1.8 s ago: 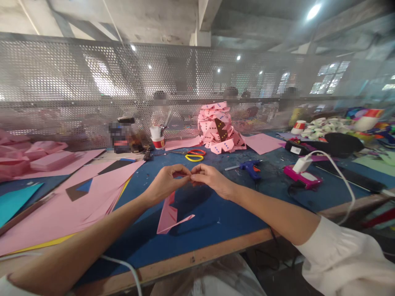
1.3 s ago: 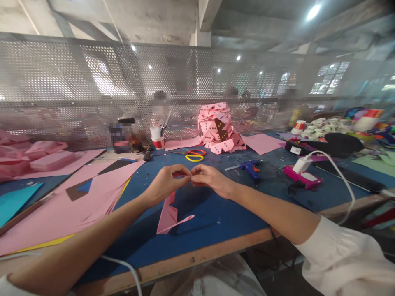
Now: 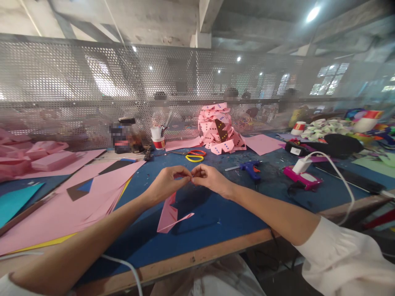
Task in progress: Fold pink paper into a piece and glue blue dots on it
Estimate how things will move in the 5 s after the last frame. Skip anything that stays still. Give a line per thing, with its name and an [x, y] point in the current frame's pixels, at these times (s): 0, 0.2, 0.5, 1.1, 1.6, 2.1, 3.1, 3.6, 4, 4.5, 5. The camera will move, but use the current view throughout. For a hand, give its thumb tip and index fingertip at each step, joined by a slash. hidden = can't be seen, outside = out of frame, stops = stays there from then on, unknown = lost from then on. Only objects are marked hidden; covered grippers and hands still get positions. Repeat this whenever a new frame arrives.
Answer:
left hand: [190, 178]/[192, 179] [190, 178]/[193, 180] [191, 177]/[192, 181] [190, 177]/[192, 181] [189, 178]/[194, 177] [190, 178]/[192, 178] [181, 178]/[181, 181] stops
right hand: [191, 181]/[192, 175] [190, 181]/[192, 175] [189, 181]/[192, 176] [192, 182]/[191, 178] [194, 179]/[193, 176] [196, 178]/[196, 180] [192, 181]/[194, 182] stops

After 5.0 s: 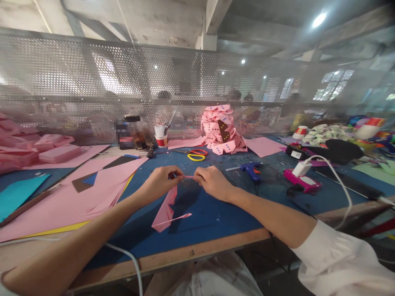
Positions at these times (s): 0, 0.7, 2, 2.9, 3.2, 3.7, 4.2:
folded pink paper glasses: [165, 211] [164, 211] [164, 210] [163, 210] [163, 210] [159, 207] [160, 203]
left hand: [184, 176]/[184, 179] [183, 177]/[184, 179] [184, 177]/[184, 179] [184, 176]/[184, 179] [184, 177]/[185, 179] [180, 174]/[181, 175] [176, 172]/[177, 173]
right hand: [194, 177]/[197, 181] [193, 180]/[196, 182] [194, 178]/[197, 180] [192, 180]/[197, 179] [192, 178]/[198, 179] [189, 183]/[188, 176] [178, 218]/[175, 207]

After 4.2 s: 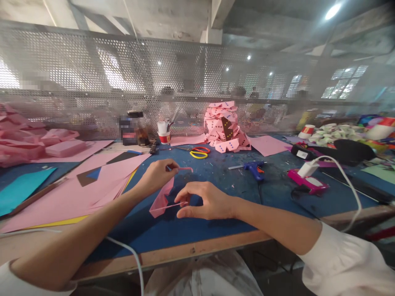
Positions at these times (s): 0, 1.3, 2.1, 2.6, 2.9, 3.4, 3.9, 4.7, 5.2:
folded pink paper glasses: [161, 200] [149, 179] [149, 178] stops
left hand: [178, 169]/[179, 170] [189, 185]/[187, 185] [186, 182]/[186, 184] stops
right hand: [179, 216]/[177, 204] [192, 181]/[191, 182] [190, 182]/[191, 182] [189, 181]/[190, 184] [189, 181]/[190, 184] stops

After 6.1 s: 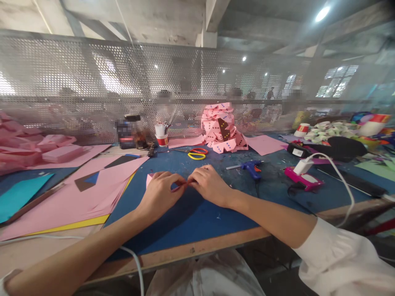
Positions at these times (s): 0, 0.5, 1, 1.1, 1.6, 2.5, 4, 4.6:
folded pink paper glasses: [149, 179] [150, 179] [150, 179] [150, 179] [150, 179] [168, 190] [172, 191] [172, 191]
left hand: [185, 184]/[185, 185] [184, 183]/[184, 186] [184, 184]/[185, 187] [185, 184]/[185, 187] [188, 184]/[186, 187] [157, 163]/[157, 169] [163, 170]/[164, 173] [163, 171]/[164, 173]
right hand: [189, 184]/[190, 183] [191, 181]/[186, 177] [191, 183]/[186, 178] [191, 184]/[187, 180] [191, 183]/[191, 184] [194, 180]/[193, 182] [197, 182]/[195, 182] [200, 180]/[193, 180]

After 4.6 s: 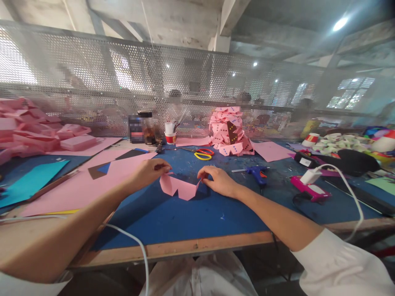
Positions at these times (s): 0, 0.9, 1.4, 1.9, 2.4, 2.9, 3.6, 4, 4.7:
folded pink paper glasses: [178, 187] [179, 188] [178, 187] [182, 174] [199, 157] [201, 156] [199, 160] stops
left hand: [171, 167]/[171, 170] [171, 167]/[172, 170] [169, 165]/[170, 167] [163, 158]/[163, 155] [147, 152]/[147, 152] [137, 159]/[136, 153] [111, 166]/[110, 164] stops
right hand: [205, 180]/[199, 179] [205, 181]/[198, 181] [196, 183]/[196, 183] [199, 177]/[201, 178] [213, 160]/[213, 163] [215, 158]/[215, 162] [212, 162]/[213, 165] stops

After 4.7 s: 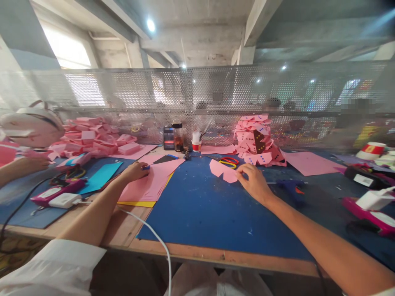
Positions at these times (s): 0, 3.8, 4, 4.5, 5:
folded pink paper glasses: [223, 171] [224, 171] [224, 171] [223, 171] [213, 170]
dark blue paper sheet: [146, 168] hidden hidden [139, 147] [133, 136]
pink paper offcut sheet: [163, 169] hidden hidden [145, 164] [149, 169]
right hand: [237, 172]/[238, 176] [237, 172]/[238, 175] [237, 172]/[238, 176] [236, 173]/[237, 177] [226, 169]/[227, 172]

